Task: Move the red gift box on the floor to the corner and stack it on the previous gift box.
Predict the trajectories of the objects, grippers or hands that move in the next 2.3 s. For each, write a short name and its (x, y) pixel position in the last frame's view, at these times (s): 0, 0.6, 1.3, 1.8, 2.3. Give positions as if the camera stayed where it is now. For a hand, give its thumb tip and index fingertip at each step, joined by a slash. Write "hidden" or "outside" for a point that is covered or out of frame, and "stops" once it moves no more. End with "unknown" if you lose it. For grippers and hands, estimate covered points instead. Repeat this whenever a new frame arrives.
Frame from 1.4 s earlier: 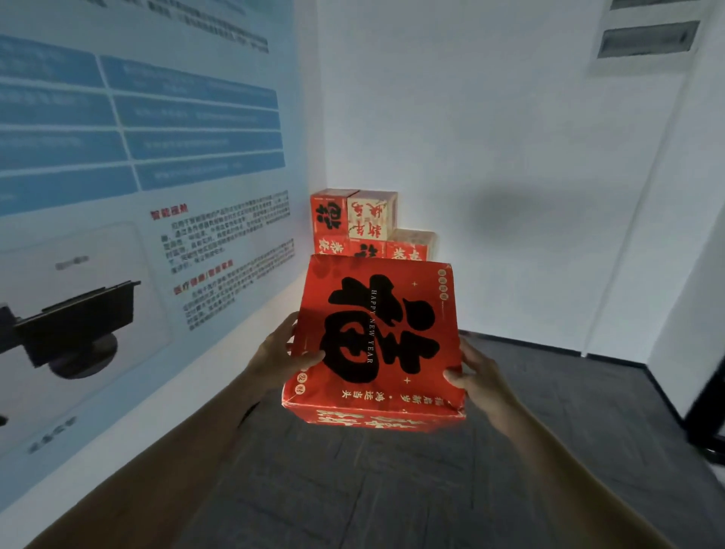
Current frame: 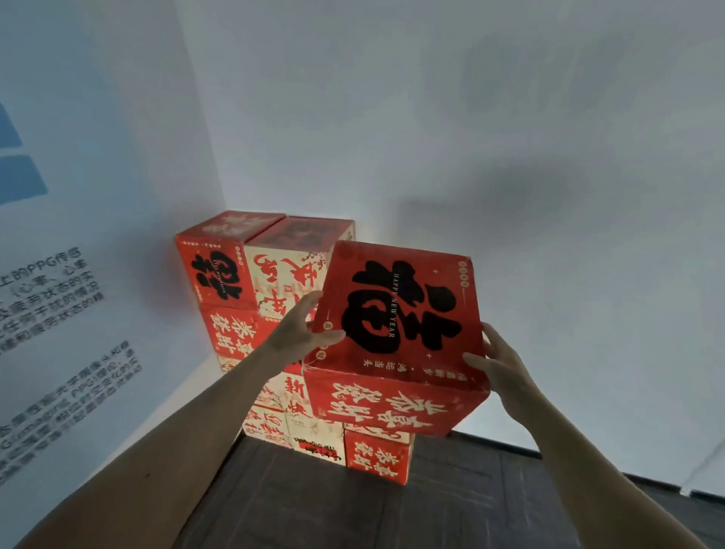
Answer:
red gift box with black 福 character: (397, 336) (381, 264) (371, 263) stops
left hand: (347, 333)/(326, 292) (356, 271)/(354, 240) (337, 263)/(343, 247) (336, 268)/(345, 243) (338, 270)/(346, 242)
right hand: (464, 353)/(463, 325) (422, 271)/(424, 262) (404, 271)/(417, 252) (399, 274)/(411, 251) (405, 280)/(411, 254)

